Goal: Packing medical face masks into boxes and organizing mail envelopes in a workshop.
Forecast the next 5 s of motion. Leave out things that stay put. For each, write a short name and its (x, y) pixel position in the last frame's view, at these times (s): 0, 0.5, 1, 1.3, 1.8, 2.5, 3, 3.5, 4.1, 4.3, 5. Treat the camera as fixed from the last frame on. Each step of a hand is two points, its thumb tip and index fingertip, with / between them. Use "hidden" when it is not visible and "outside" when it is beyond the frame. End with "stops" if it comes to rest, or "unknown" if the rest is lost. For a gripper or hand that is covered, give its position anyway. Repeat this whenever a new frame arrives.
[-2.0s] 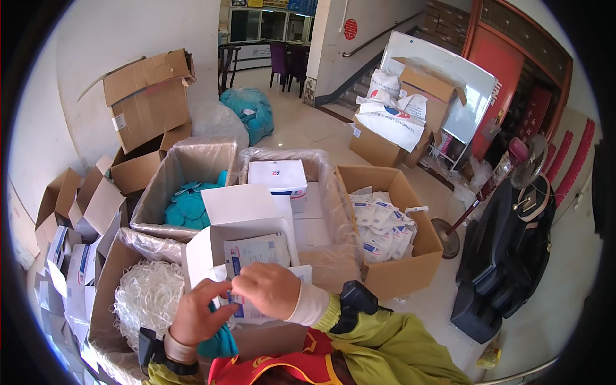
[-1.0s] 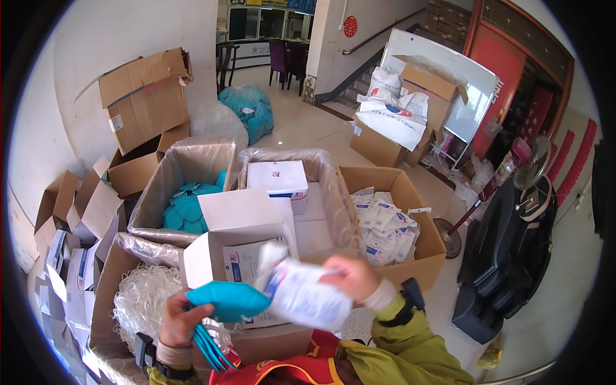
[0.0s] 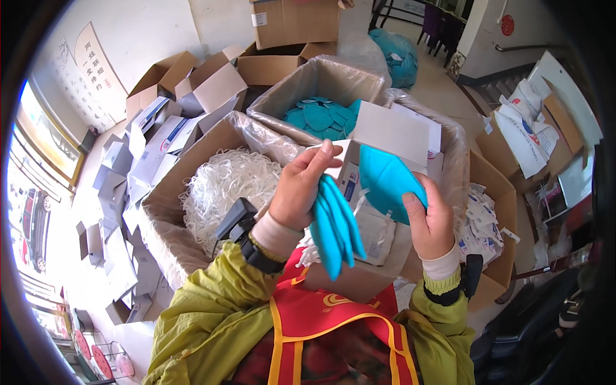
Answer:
stack of teal face masks with white straps: (336, 225) (345, 209) (348, 277) (373, 206) (358, 184) (287, 130) (326, 207) (343, 275) (343, 285) (353, 284) (355, 273)
left hand: (330, 147)/(343, 155) (322, 143)/(334, 160) (337, 287)/(340, 232) (351, 224)/(349, 164) (356, 209)/(362, 184) (267, 147)/(294, 141) (293, 211)/(318, 191) (318, 265)/(321, 255) (322, 268)/(324, 262) (335, 268)/(334, 262) (333, 264)/(333, 254)
right hand: (403, 197)/(403, 179) (347, 236)/(369, 175) (358, 294)/(365, 251) (393, 216)/(392, 167) (380, 201)/(380, 143) (375, 236)/(370, 230) (363, 260)/(353, 256) (354, 252)/(351, 243) (360, 264)/(358, 249) (368, 260)/(365, 252) (372, 249)/(366, 240)

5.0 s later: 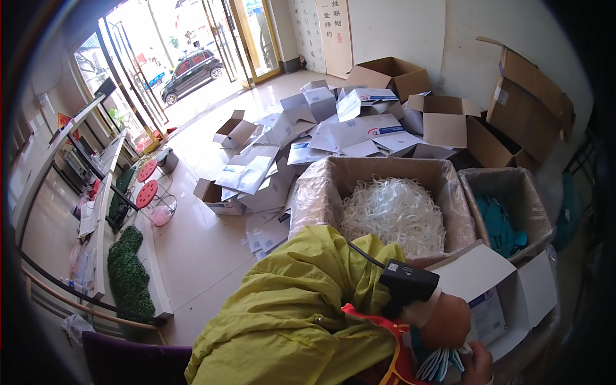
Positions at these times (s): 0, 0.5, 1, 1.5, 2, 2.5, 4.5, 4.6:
stack of teal face masks with white straps: (438, 360) (439, 364) (452, 361) (425, 378) (377, 330) (406, 297) (441, 331) (442, 331)
left hand: (436, 342)/(442, 336) (438, 348)/(447, 344) (445, 346)/(462, 339) (414, 357)/(431, 351) (365, 315)/(378, 307) (391, 276)/(410, 273) (429, 320)/(459, 319) (429, 321)/(459, 320)
right hand: (463, 355)/(464, 345) (464, 364)/(467, 352) (473, 372)/(475, 358) outside outside outside (456, 348)/(459, 339) (455, 347)/(459, 338)

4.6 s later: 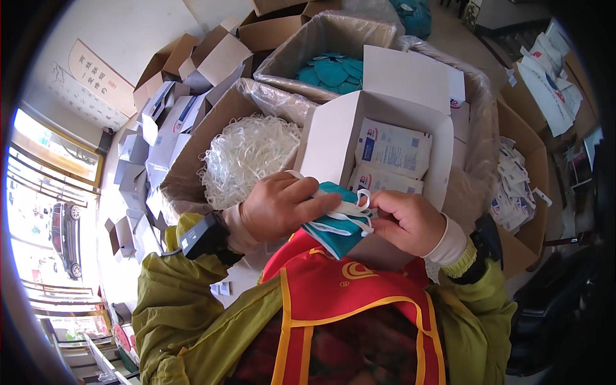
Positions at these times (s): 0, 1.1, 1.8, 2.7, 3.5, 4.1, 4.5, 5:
stack of teal face masks with white straps: (337, 222) (271, 164) (328, 210) (354, 224) (325, 149) (362, 89) (333, 72) (326, 133)
left hand: (317, 225)/(338, 198) (259, 173)/(259, 154) (310, 212)/(325, 198) (335, 212)/(342, 199) (322, 157)/(317, 121) (338, 91)/(345, 76) (307, 69)/(330, 59) (308, 127)/(321, 108)
right hand: (372, 220)/(365, 208) (464, 280)/(469, 281) (362, 191)/(356, 191) (384, 214)/(387, 209) (469, 171)/(457, 178) (369, 214)/(359, 213) (394, 193)/(363, 212) (405, 217)/(399, 230)

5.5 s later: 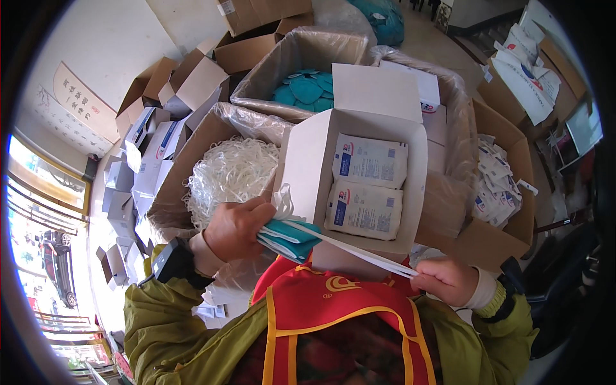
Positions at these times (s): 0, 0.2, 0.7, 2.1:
stack of teal face masks with white straps: (290, 238) (223, 184) (314, 145) (306, 110)
left hand: (272, 237)/(269, 218) (220, 186)/(218, 170) (279, 141)/(308, 117) (280, 112)/(314, 112)
right hand: (416, 284)/(418, 287) (468, 261)/(467, 271) (367, 176)/(352, 181) (324, 238)/(307, 231)

